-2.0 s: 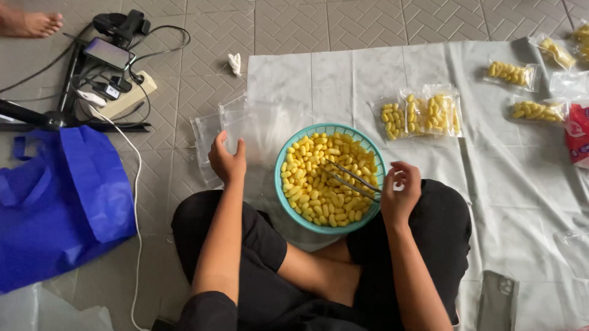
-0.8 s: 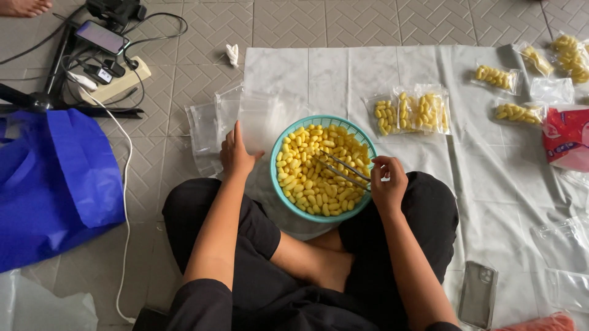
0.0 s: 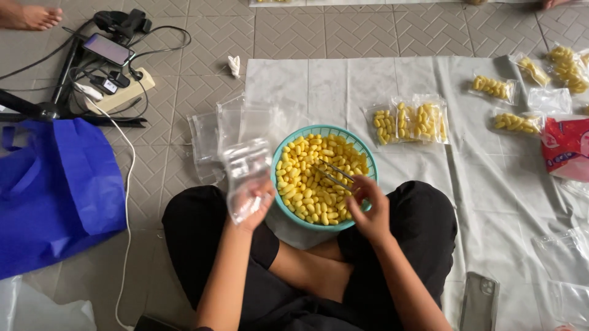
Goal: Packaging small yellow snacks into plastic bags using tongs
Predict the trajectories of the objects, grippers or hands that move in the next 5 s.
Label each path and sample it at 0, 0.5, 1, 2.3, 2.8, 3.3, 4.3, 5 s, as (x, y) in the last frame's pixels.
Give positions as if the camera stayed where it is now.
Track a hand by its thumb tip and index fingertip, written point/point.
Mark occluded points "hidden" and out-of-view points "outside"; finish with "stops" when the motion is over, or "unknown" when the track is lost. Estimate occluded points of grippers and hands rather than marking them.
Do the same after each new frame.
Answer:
small clear plastic bag: (248, 178) (317, 200) (310, 184) (296, 192) (313, 189) (317, 196) (332, 184) (315, 179)
left hand: (254, 189)/(253, 154) (302, 214)/(312, 191) (313, 195)/(319, 195) (331, 208)/(314, 177) (335, 217)/(332, 182) (278, 182)/(270, 158) (308, 182)/(306, 170) (315, 185)/(313, 176)
right hand: (347, 195)/(355, 177) (330, 206)/(339, 182) (336, 199)/(341, 201) (326, 216)/(320, 197) (334, 229)/(321, 187) (332, 227)/(322, 185) (365, 199)/(341, 176) (325, 212)/(322, 182)

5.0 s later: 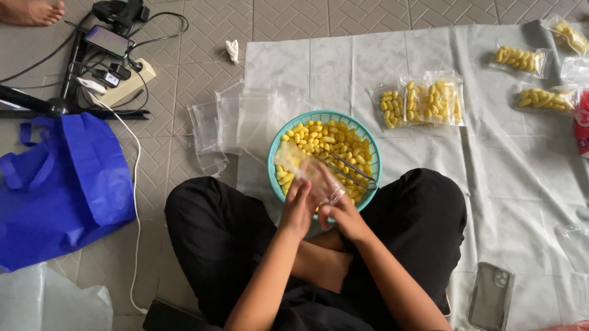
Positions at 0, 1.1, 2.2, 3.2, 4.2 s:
small clear plastic bag: (309, 173) (283, 186) (302, 175) stops
left hand: (311, 178)/(310, 168) (264, 171)/(284, 167) (292, 162)/(313, 164) (288, 164)/(309, 165) (287, 166)/(308, 168)
right hand: (323, 206)/(320, 174) (359, 176)/(369, 162) (391, 175)/(385, 159) stops

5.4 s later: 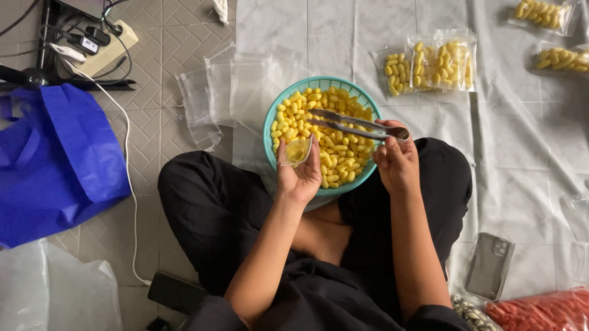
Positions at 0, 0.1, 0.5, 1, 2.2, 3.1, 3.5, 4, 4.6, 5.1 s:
metal tongs: (359, 126) (357, 125) (355, 132) (352, 132) (360, 125) (355, 139) (354, 119) (352, 113) (354, 116) (346, 127)
right hand: (389, 137)/(388, 123) (381, 134)/(385, 122) (374, 135)/(378, 126) (374, 135)/(378, 124) (368, 132)/(378, 121) (388, 141)/(385, 126) (384, 129)/(384, 115) (373, 122)/(378, 112) (382, 124)/(384, 114) (379, 133)/(375, 118)

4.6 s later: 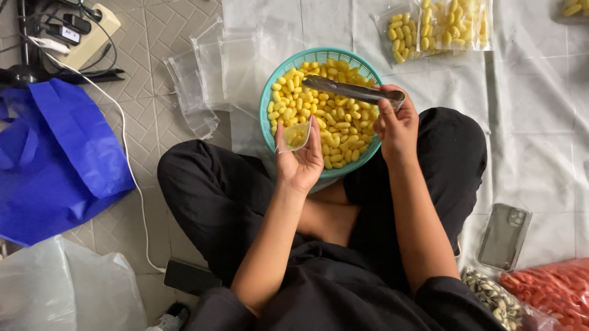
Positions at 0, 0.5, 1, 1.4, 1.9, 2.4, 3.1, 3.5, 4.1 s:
metal tongs: (353, 91) (345, 104) (346, 84) (351, 104) (338, 96) (354, 95) (362, 99) (363, 92) (352, 100)
small clear plastic bag: (294, 136) (295, 134) (293, 118) (292, 120) (285, 120) stops
left hand: (280, 122)/(308, 120) (282, 122)/(308, 120) (278, 106)/(308, 103) (278, 111)/(304, 111) (270, 109)/(298, 104) stops
right hand: (384, 98)/(386, 86) (381, 108)/(376, 92) (365, 92)/(374, 77) (389, 106)/(385, 90) (347, 106)/(357, 92) (367, 103)/(376, 90) (396, 106)/(397, 93) (391, 100)/(395, 89) (387, 105)/(385, 88)

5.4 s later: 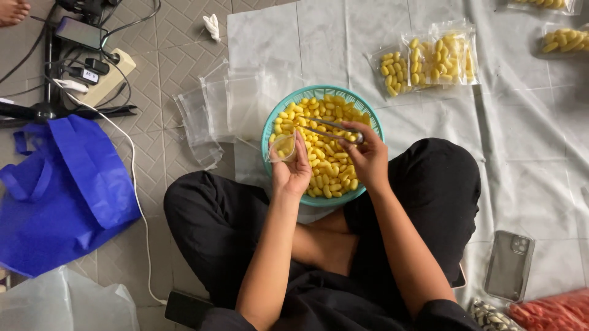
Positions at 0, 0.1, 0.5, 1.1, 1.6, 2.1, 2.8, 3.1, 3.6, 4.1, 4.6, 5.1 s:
metal tongs: (331, 130) (329, 130) (336, 135) (344, 136) (345, 136) (341, 142) (336, 143) (344, 140) (335, 145) (353, 139) (338, 136) (337, 138)
small clear plastic bag: (283, 148) (284, 148) (283, 148) (283, 149) (284, 150) (276, 151) (268, 154) (273, 152) (272, 150) (291, 151) (286, 150) (285, 149)
left hand: (271, 139)/(293, 135) (271, 141)/(294, 136) (272, 141)/(293, 137) (270, 141)/(293, 135) (271, 143)/(294, 141) (264, 141)/(290, 135) (253, 144)/(279, 138) (259, 143)/(284, 137) (258, 140)/(283, 133) (276, 143)/(297, 140) (274, 140)/(295, 137) (271, 141)/(294, 137)
right hand: (336, 141)/(345, 124) (332, 139)/(340, 126) (367, 140)/(367, 126) (348, 144)/(357, 126) (373, 144)/(375, 128) (349, 149)/(355, 135) (341, 149)/(349, 135) (357, 143)/(364, 127) (344, 151)/(350, 136) (388, 143)/(386, 129) (343, 142)/(350, 129) (341, 146)/(346, 131)

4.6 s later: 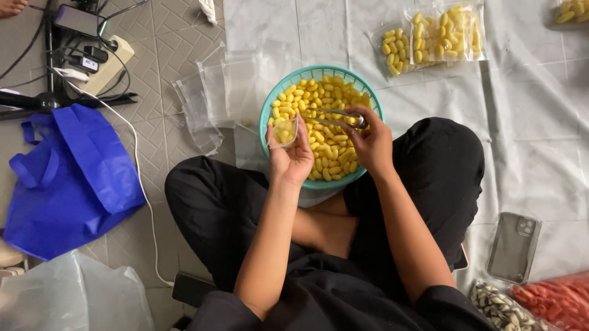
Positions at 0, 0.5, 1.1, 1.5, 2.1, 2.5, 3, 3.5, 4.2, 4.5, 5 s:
metal tongs: (335, 118) (335, 120) (346, 113) (344, 115) (343, 118) (350, 109) (347, 113) (363, 96) (354, 121) (353, 153) (347, 163)
left hand: (271, 123)/(293, 120) (268, 124)/(291, 120) (271, 125)/(292, 125) (272, 125)/(295, 122) (271, 126)/(292, 124) (270, 124)/(294, 121) (271, 125)/(296, 121) (273, 125)/(297, 121) (277, 127)/(296, 126) (295, 128)/(311, 118) (286, 128)/(308, 114)
right hand: (341, 124)/(347, 110) (339, 127)/(344, 112) (380, 119)/(380, 104) (350, 121)/(358, 106) (380, 120)/(377, 104) (351, 118)/(359, 103) (380, 117)/(380, 103) (394, 107)/(396, 97) (388, 122)/(386, 109) (362, 175)/(371, 152) (359, 183)/(361, 167)

